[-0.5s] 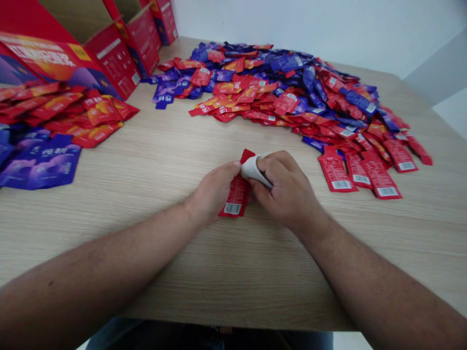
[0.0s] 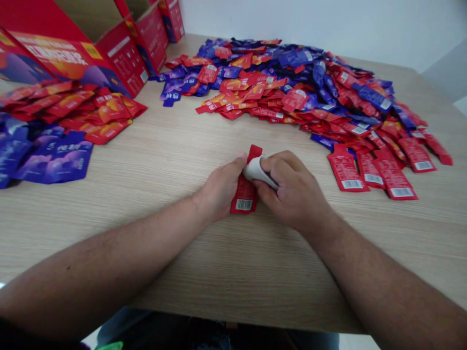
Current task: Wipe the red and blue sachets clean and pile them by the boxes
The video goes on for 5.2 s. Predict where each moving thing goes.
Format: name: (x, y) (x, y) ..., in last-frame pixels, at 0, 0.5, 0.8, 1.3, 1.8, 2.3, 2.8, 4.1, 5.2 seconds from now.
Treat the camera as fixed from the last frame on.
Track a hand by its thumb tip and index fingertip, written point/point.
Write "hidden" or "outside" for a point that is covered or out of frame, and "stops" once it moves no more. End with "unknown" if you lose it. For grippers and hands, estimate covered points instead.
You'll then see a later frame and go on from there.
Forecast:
white wiping cloth: (257, 171) (239, 201) (239, 198) (237, 203) (236, 204) (260, 170) (240, 211) (235, 214) (246, 185)
red sachet: (247, 186) (245, 170) (244, 168) (243, 169) (243, 170) (247, 182) (242, 176) (243, 179) (245, 205)
left hand: (247, 152)/(260, 165) (243, 148)/(259, 157) (239, 148)/(258, 155) (236, 145)/(255, 153) (239, 147)/(255, 153) (248, 157)/(257, 160) (240, 153)/(257, 153) (248, 159)/(261, 158) (252, 162)/(263, 164)
right hand: (256, 187)/(248, 185) (249, 207)/(233, 200) (248, 208)/(233, 203) (245, 208)/(231, 203) (247, 210)/(232, 205) (260, 181)/(253, 167) (246, 216)/(233, 207) (244, 220)/(228, 217) (247, 196)/(236, 185)

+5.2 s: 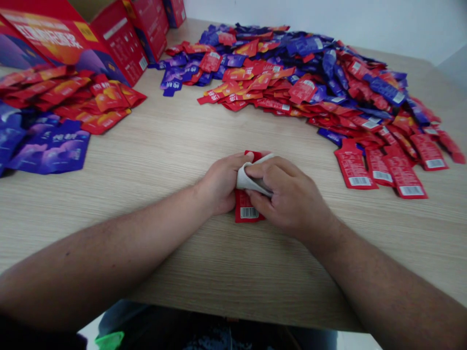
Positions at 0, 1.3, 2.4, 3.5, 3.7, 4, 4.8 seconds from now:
white wiping cloth: (250, 179) (235, 211) (261, 198) (260, 198) (259, 197) (258, 197) (279, 202)
red sachet: (248, 199) (236, 169) (22, 54) hidden hidden hidden hidden
red sachet: (213, 96) (213, 96) (213, 96) (213, 96) (220, 91) (219, 92) (241, 159)
left hand: (257, 155)/(268, 158) (231, 138)/(246, 135) (11, 21)/(29, 47) (201, 106)/(205, 100) (216, 94)/(214, 83) (221, 102)/(214, 80) (234, 148)/(232, 155)
right hand: (251, 190)/(240, 179) (243, 219)/(227, 211) (252, 202)/(249, 193) (253, 205)/(247, 190) (253, 204)/(247, 190) (254, 204)/(247, 189) (278, 209)/(259, 184)

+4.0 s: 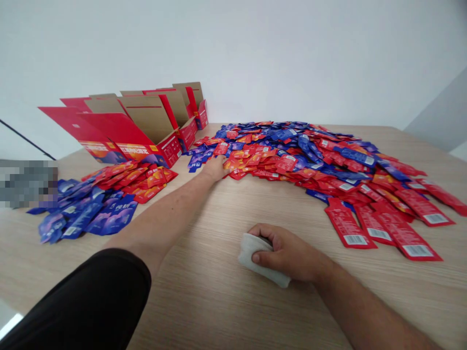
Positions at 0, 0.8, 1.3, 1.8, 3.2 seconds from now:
white wiping cloth: (257, 257) (274, 263) (291, 260) (281, 240) (266, 231)
red sachet: (228, 166) (241, 221) (249, 249) (245, 241) (246, 240)
left hand: (230, 172)/(225, 158) (237, 211)/(236, 216) (241, 218)/(253, 214) (233, 218)/(224, 217) (247, 207)/(260, 222)
right hand: (253, 264)/(248, 248) (270, 270)/(258, 243) (284, 263)/(266, 231) (272, 233)/(274, 212) (260, 220)/(267, 209)

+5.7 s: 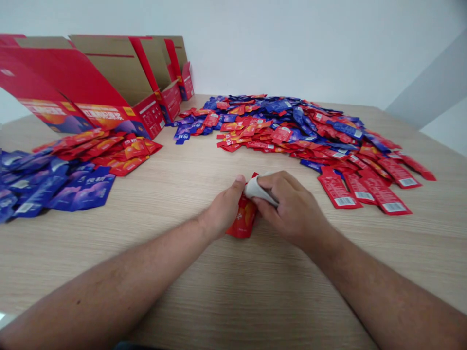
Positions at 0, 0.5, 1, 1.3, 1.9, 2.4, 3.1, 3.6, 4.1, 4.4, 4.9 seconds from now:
white wiping cloth: (257, 191) (263, 183) (250, 198) (251, 196) (249, 197) (256, 190) (250, 195) (243, 204) (240, 209) (241, 209) (247, 199)
red sachet: (244, 215) (244, 212) (242, 217) (243, 216) (241, 215) (243, 202) (241, 191) (245, 183) (246, 184) (246, 182) (244, 187)
left hand: (240, 174)/(256, 195) (242, 174)/(260, 201) (241, 173)/(256, 196) (241, 173)/(256, 195) (239, 172)/(254, 191) (241, 174)/(258, 183) (237, 175)/(253, 179) (240, 177)/(257, 184) stops
right hand: (258, 196)/(253, 187) (258, 195)/(255, 186) (256, 202)/(248, 195) (255, 202)/(249, 194) (253, 205)/(243, 192) (256, 198)/(251, 184) (251, 208)/(242, 197) (250, 212)/(239, 204) (250, 213)/(239, 207) (250, 212)/(238, 206) (251, 211)/(240, 201)

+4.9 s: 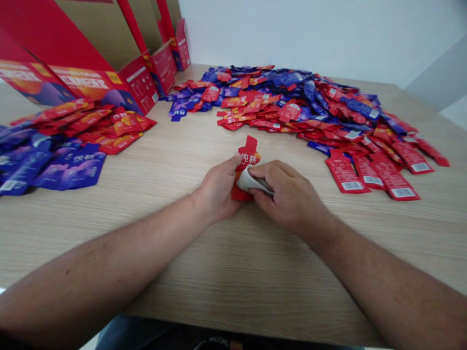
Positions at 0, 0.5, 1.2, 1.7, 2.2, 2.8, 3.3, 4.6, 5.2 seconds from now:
white wiping cloth: (250, 181) (248, 183) (244, 189) (249, 185) (242, 192) (258, 177) (258, 175) (257, 174) (237, 201)
left hand: (244, 156)/(261, 163) (244, 156)/(259, 163) (245, 156)/(260, 165) (248, 158)/(258, 163) (244, 151)/(257, 166) (243, 158)/(254, 157) (236, 154)/(247, 152) (244, 159)/(257, 159) (242, 154)/(263, 167)
right hand: (253, 193)/(241, 182) (253, 192)/(242, 181) (250, 195)/(239, 187) (252, 196)/(242, 185) (252, 195)/(240, 186) (261, 187)/(252, 175) (258, 187)/(249, 175) (257, 184)/(250, 170) (246, 203)/(235, 197)

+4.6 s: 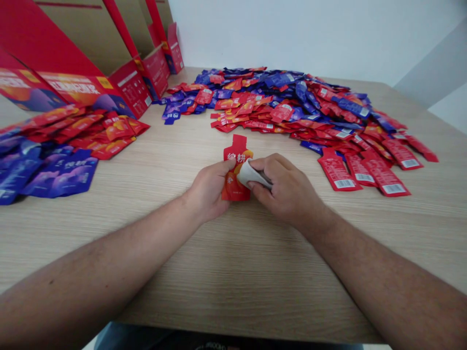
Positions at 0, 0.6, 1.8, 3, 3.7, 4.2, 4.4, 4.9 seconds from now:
white wiping cloth: (250, 175) (230, 203) (247, 177) (259, 166) (268, 156) (258, 166) (273, 153) (251, 169)
red sachet: (236, 171) (239, 169) (240, 185) (244, 195) (247, 192) (245, 199) (246, 189) (241, 191)
left hand: (237, 161)/(250, 160) (234, 156)/(255, 168) (233, 152)/(260, 165) (241, 153)/(265, 179) (245, 155)/(268, 182) (244, 157)/(267, 181) (241, 154)/(267, 179) (234, 153)/(265, 166)
right hand: (250, 185)/(243, 171) (239, 205)/(228, 199) (247, 189)/(238, 177) (261, 169)/(257, 154) (265, 164)/(264, 148) (261, 170)/(254, 155) (264, 164)/(262, 149) (252, 183)/(242, 170)

